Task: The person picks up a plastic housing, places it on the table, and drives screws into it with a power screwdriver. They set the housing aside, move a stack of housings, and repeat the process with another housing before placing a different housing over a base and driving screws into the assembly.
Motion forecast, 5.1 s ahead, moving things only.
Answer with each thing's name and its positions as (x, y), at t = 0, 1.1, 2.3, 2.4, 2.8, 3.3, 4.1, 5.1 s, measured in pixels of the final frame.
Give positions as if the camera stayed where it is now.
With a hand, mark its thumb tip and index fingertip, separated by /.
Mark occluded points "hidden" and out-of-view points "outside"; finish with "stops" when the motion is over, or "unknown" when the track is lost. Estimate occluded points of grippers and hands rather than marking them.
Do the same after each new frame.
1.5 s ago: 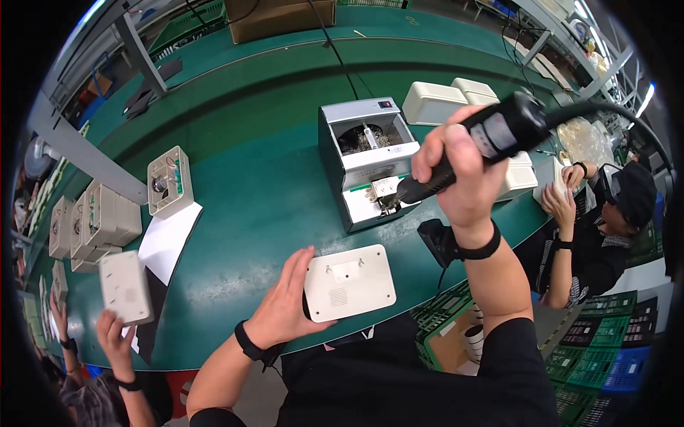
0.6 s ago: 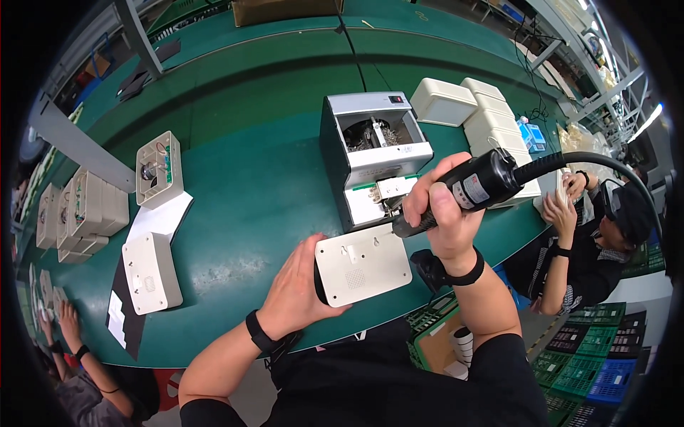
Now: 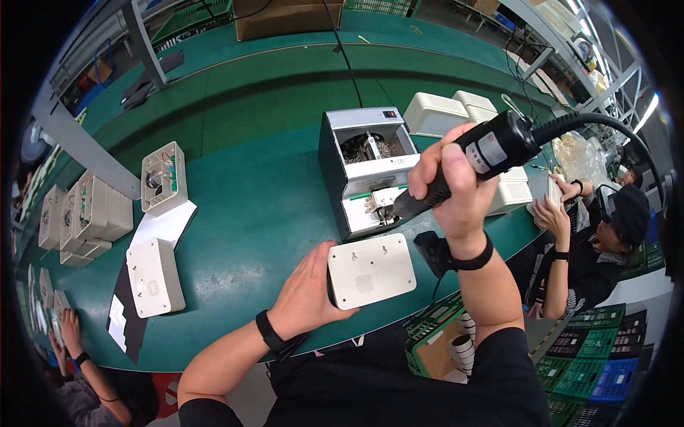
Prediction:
black power screwdriver: (468, 165) (453, 230) (427, 225) (435, 224) (477, 208) (476, 274) (442, 298) (503, 276)
cream plastic housing: (371, 271) (376, 269) (401, 270) (403, 269) (404, 266) (404, 265) (404, 265) (366, 272)
left hand: (354, 306)/(335, 242) (358, 300)/(340, 239) (384, 298)/(372, 236) (384, 297)/(373, 235) (385, 295)/(372, 236) (384, 294)/(371, 234) (382, 296)/(371, 236) (349, 306)/(326, 248)
right hand: (463, 150)/(459, 135) (435, 228)/(437, 202) (396, 225)/(407, 200) (406, 222)/(413, 195) (473, 201)/(460, 172) (495, 275)/(479, 234) (410, 314)/(424, 268) (502, 282)/(494, 247)

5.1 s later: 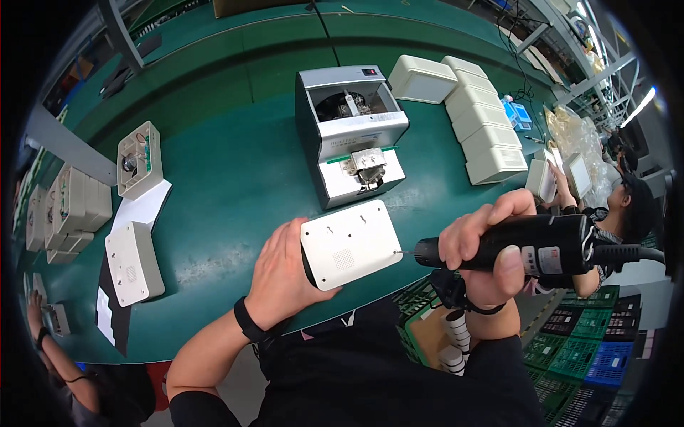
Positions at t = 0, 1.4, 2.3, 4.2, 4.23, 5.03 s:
black power screwdriver: (504, 247) (515, 239) (514, 252) (440, 164) (439, 163) (465, 123)
cream plastic housing: (351, 244) (380, 245) (476, 139) (439, 126) stops
cream plastic housing: (134, 264) (134, 264) (134, 264) (342, 245) (342, 246) (362, 238)
left hand: (334, 283)/(306, 220) (318, 259)/(300, 211) (422, 206)/(411, 166) (330, 286)/(295, 211) (330, 286)/(295, 211) (347, 277)/(319, 212)
right hand: (505, 253)/(493, 213) (530, 223)/(514, 208) (525, 247)/(519, 236) (417, 152)/(420, 135) (413, 155)/(416, 138) (453, 102)/(448, 89)

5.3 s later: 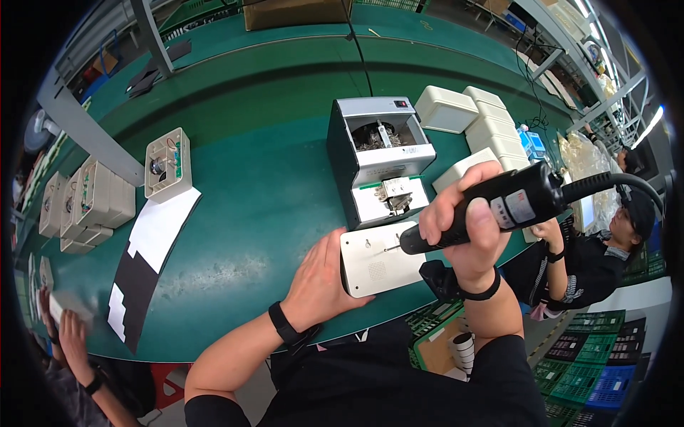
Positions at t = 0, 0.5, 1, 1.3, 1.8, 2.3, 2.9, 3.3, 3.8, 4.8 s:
black power screwdriver: (481, 210) (451, 218) (506, 192) (488, 181) (437, 203) (468, 206) (492, 266) (468, 307) (461, 302) (448, 297)
cream plastic housing: (383, 259) (382, 259) (393, 264) (406, 259) (402, 261) stops
left hand: (368, 293)/(347, 230) (369, 293)/(348, 229) (373, 295)/(354, 231) (388, 289)/(370, 227) (387, 291)/(371, 227) (387, 290)/(369, 227) (385, 289)/(363, 226) (385, 289)/(364, 227) (384, 289)/(363, 227) (381, 292)/(364, 229)
right hand: (475, 201)/(466, 181) (425, 219)/(428, 198) (499, 174)/(493, 155) (479, 163)/(471, 148) (409, 204)/(416, 184) (444, 199)/(444, 171) (498, 264)/(488, 219) (461, 332)/(464, 266) (443, 330)/(452, 266) (406, 327)/(418, 272)

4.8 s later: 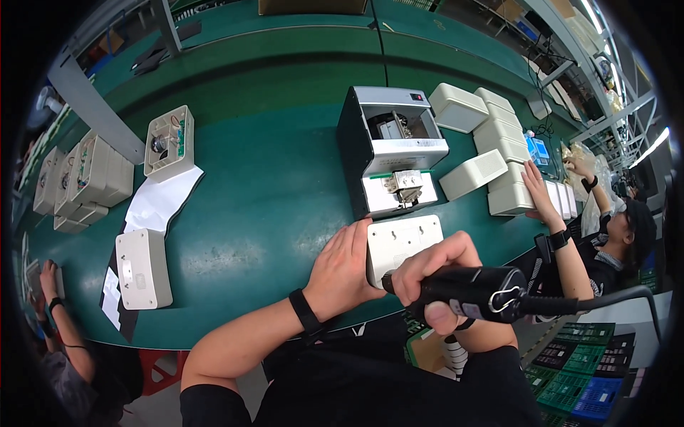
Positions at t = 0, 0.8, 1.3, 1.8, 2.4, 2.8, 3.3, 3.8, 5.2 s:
black power screwdriver: (457, 290) (455, 290) (451, 285) (454, 284) (508, 161) (529, 255) (489, 247) (517, 207) (506, 238)
cream plastic housing: (405, 250) (405, 250) (405, 250) (406, 249) (392, 255) (369, 249) (368, 250) (372, 262) (293, 264)
left hand: (381, 284)/(369, 219) (384, 285)/(370, 218) (385, 284)/(370, 216) (386, 284)/(371, 216) (366, 293)/(349, 221) (343, 291)/(326, 218) (347, 289)/(330, 221) (348, 301)/(332, 223) (256, 285)/(255, 269)
right hand: (414, 319)/(428, 264) (424, 322)/(435, 264) (431, 312)/(439, 256) (433, 321)/(441, 261) (507, 146)/(494, 131) (535, 264)/(519, 223) (473, 255)/(472, 221) (542, 185)/(505, 167) (538, 204)/(510, 199)

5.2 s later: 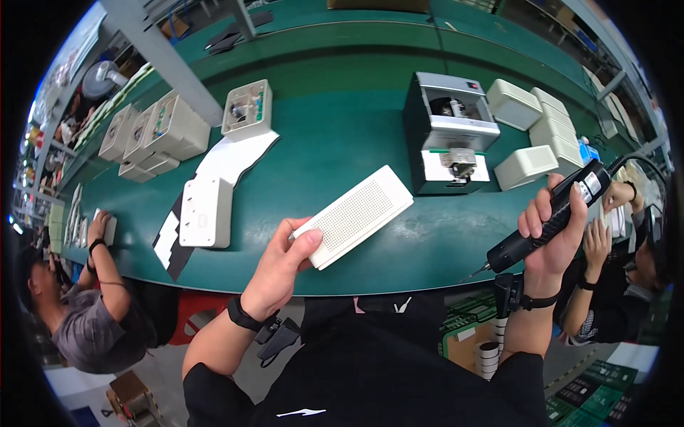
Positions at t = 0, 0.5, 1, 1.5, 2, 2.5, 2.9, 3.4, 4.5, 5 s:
black power screwdriver: (548, 219) (602, 285) (586, 278) (554, 234) (541, 225) (555, 147) (548, 127) (547, 162) (541, 157) (506, 180)
cream plastic housing: (353, 217) (512, 218) (533, 194) stops
cream plastic housing: hidden hidden hidden (183, 205) (192, 203) (419, 236) (427, 232) (427, 227) (437, 225) (435, 225)
left hand: (315, 229)/(316, 222) (507, 209)/(479, 211) (513, 209)/(486, 192) (260, 242)/(227, 219) (217, 233)/(179, 213) (387, 274)/(407, 219) (398, 268)/(397, 193) (401, 262)/(400, 195) (410, 257)/(406, 192) (412, 258)/(407, 194)
right hand: (578, 188)/(552, 181) (627, 276)/(614, 258) (607, 267)/(596, 252) (575, 215)/(561, 206) (561, 204)/(544, 196) (550, 126)/(541, 115) (532, 103)/(528, 97) (536, 147)/(532, 136) (532, 138)/(524, 128) (482, 173)/(486, 162)

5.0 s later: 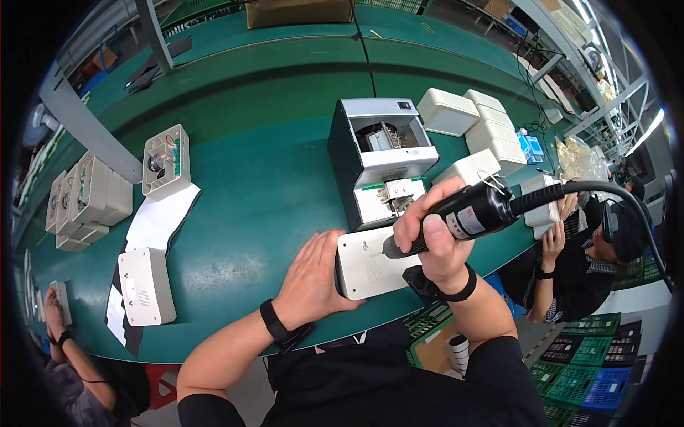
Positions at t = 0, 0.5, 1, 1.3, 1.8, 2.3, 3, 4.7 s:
black power screwdriver: (452, 221) (494, 214) (483, 209) (437, 204) (497, 201) (496, 251) (448, 292) (519, 246)
cream plastic housing: (378, 263) (380, 261) (403, 260) (401, 262) (404, 259) stops
left hand: (360, 297)/(343, 234) (362, 296)/(346, 234) (383, 292)/(369, 228) stops
right hand: (425, 221)/(428, 201) (480, 203)/(475, 178) (475, 198)/(463, 177) (405, 206)/(412, 189) (480, 185)/(471, 165) (501, 244)/(486, 212) (416, 307)/(430, 263) (529, 239)/(518, 222)

